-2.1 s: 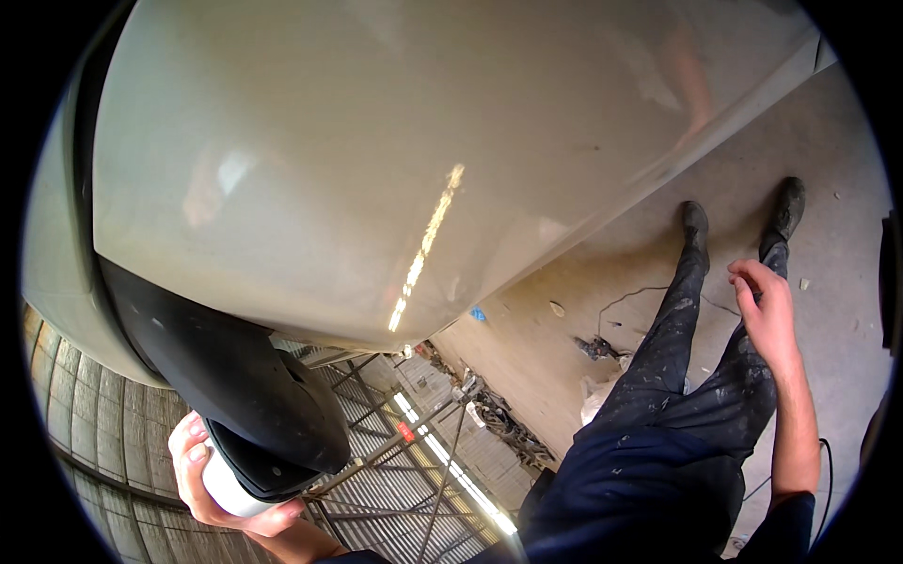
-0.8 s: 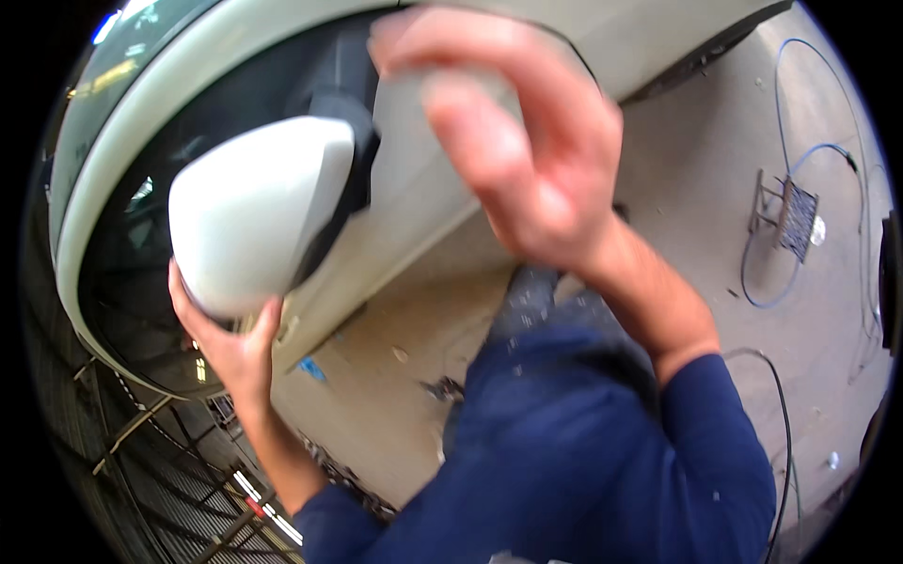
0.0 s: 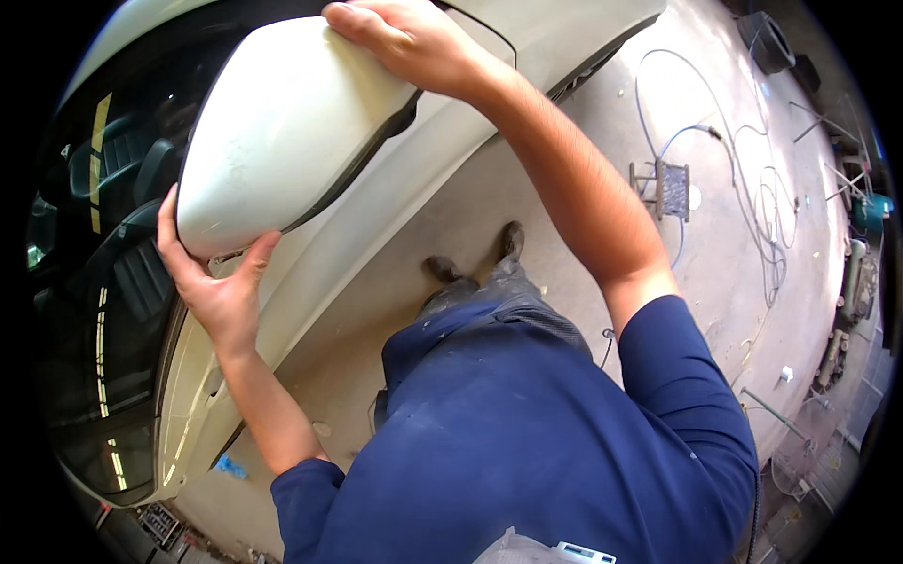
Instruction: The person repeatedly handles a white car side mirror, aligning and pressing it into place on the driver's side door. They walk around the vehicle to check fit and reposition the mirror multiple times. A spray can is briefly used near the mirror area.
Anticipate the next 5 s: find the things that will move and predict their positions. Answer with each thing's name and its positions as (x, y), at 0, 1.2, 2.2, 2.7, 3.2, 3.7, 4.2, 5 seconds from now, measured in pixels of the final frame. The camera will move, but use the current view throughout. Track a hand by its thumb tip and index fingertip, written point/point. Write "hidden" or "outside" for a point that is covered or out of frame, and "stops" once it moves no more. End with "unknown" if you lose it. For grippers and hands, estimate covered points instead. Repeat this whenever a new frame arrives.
white car side mirror: (289, 134) (283, 228) (289, 188) (302, 69) (311, 53) (319, 58) (342, 54) (267, 111)
left hand: (279, 230)/(183, 192) (166, 332)/(178, 283) (196, 200)/(167, 228) (253, 49)/(217, 69) (308, 45)/(269, 43) (378, 91)/(362, 55) (392, 95)/(373, 50) (261, 335)/(194, 329)
right hand: (331, 24)/(331, 36) outside (440, 37)/(417, 32) (432, 8)/(410, 4) (425, 20)/(405, 15) (462, 46)/(442, 38) (500, 49)/(486, 41) (367, 119)/(275, 36)

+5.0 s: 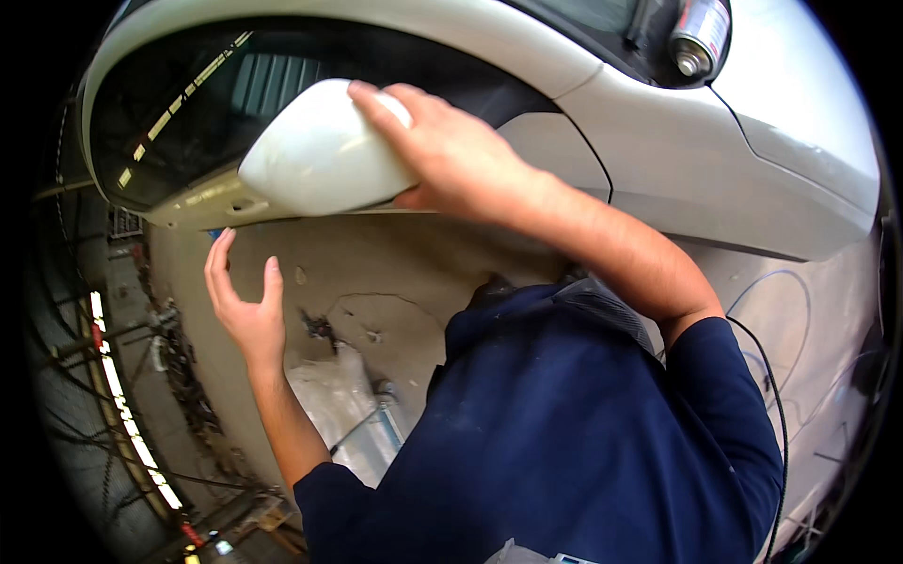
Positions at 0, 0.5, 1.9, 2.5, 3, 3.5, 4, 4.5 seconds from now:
white car side mirror: (332, 152) (374, 141) (406, 126) (378, 145) (378, 130) (358, 149) (332, 170) (321, 182)
left hand: (265, 260)/(231, 233) (313, 319)/(300, 303) (375, 331)/(370, 317) (381, 331)/(376, 318) (331, 289)/(319, 271) (252, 236)/(240, 204) (240, 232)/(232, 211) (260, 275)/(250, 259)
right hand: (410, 187)/(364, 93) (424, 205)/(373, 103) (434, 206)/(392, 100) (296, 138)/(335, 84) (335, 124)/(387, 111) (317, 125)/(364, 103) (308, 142)/(352, 131) (312, 144)/(353, 139)

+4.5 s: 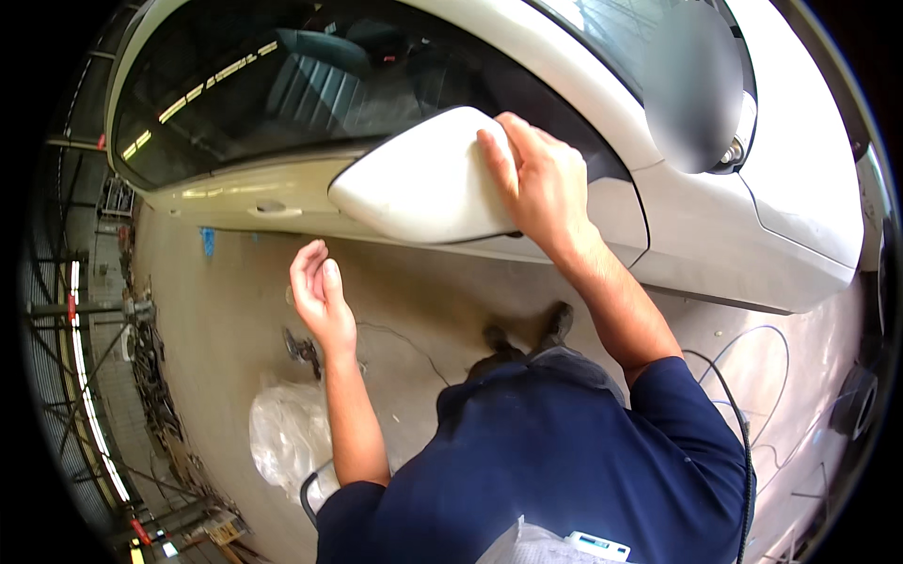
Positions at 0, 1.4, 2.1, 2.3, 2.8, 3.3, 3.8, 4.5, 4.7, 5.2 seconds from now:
white car side mirror: (430, 178) (513, 154) stops
left hand: (329, 258)/(317, 240) (351, 397)/(354, 396) (303, 371)/(310, 375) (262, 367)/(265, 368) (233, 332)/(235, 332) (219, 292)/(220, 291) (223, 236)/(225, 231) (203, 206)/(199, 202) (204, 206)/(199, 203) (225, 286)/(226, 285)
right hand: (484, 134)/(511, 144) (470, 315)/(480, 313) (265, 261)/(267, 261) (264, 254)/(266, 255) (229, 254)/(233, 255) (228, 276)/(233, 276) (251, 261)/(257, 255) (259, 218)/(258, 204) (247, 223)/(246, 210) (287, 324)/(291, 327)

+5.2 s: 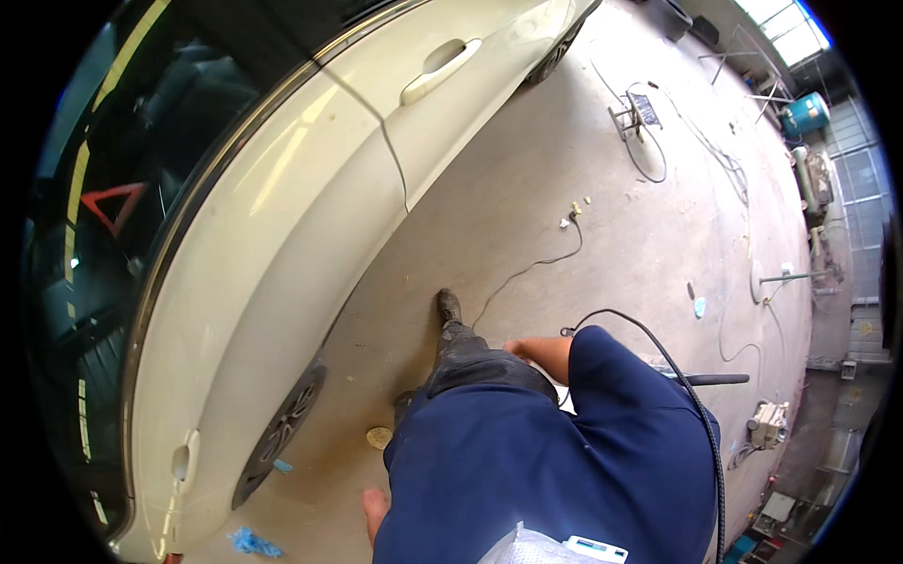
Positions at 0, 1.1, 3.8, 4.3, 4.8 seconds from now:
left hand: (377, 484)/(375, 482) (369, 542)/(368, 541) unknown
right hand: (494, 358)/(497, 359) (359, 408)/(364, 405) (171, 531)/(174, 531) (141, 488)/(143, 489) (100, 498)/(101, 497)

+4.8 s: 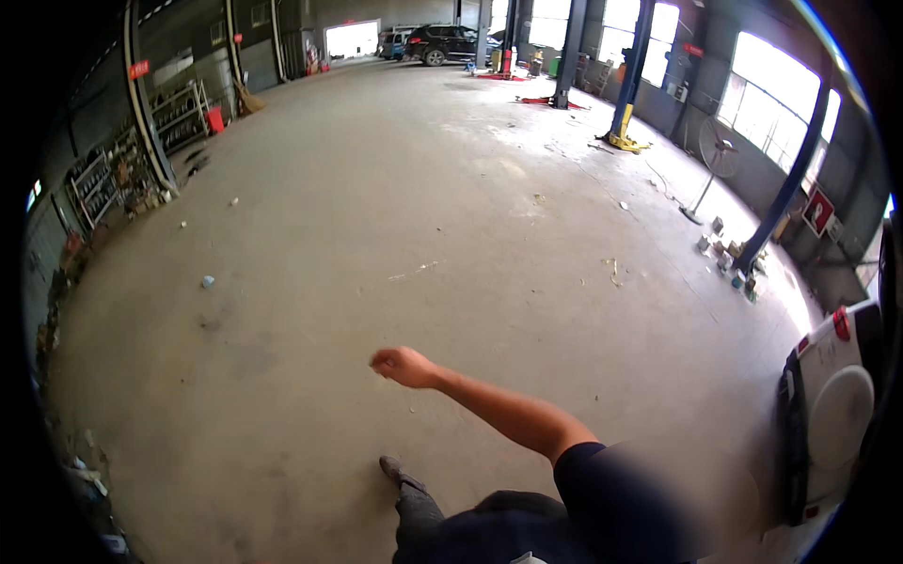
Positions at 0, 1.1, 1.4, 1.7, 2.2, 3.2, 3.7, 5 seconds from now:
right hand: (385, 378)/(384, 376) (346, 172)/(347, 174) (365, 196)/(366, 199) (365, 183)/(368, 186) (357, 126)/(357, 128) (363, 97)/(363, 98) (368, 102)/(367, 104) (368, 78)/(368, 79)

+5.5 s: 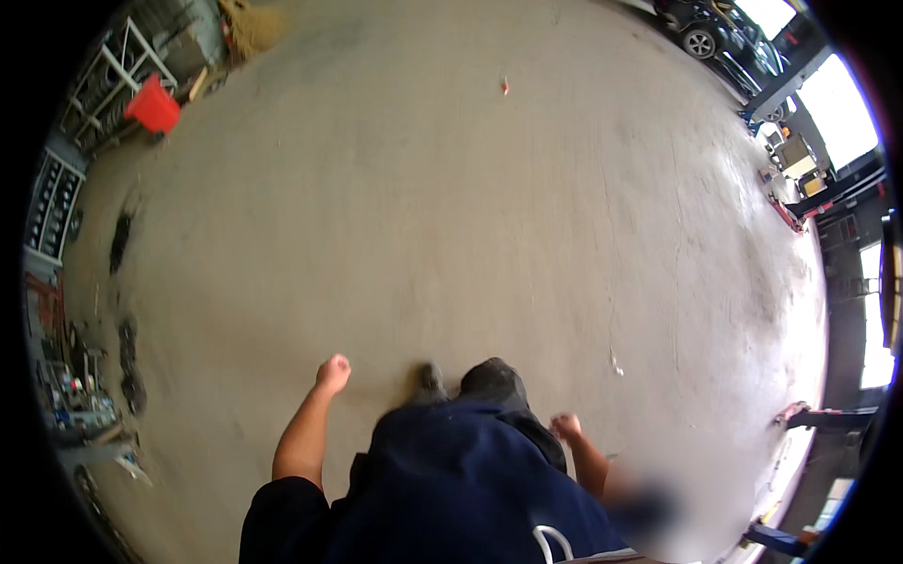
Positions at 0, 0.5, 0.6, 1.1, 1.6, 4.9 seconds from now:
left hand: (350, 365)/(349, 364) (402, 146)/(400, 150) (422, 148)/(420, 156) outside (466, 4)/(463, 5) outside
right hand: (555, 416)/(553, 417) (558, 177)/(555, 180) (570, 97)/(566, 99) outside outside unknown

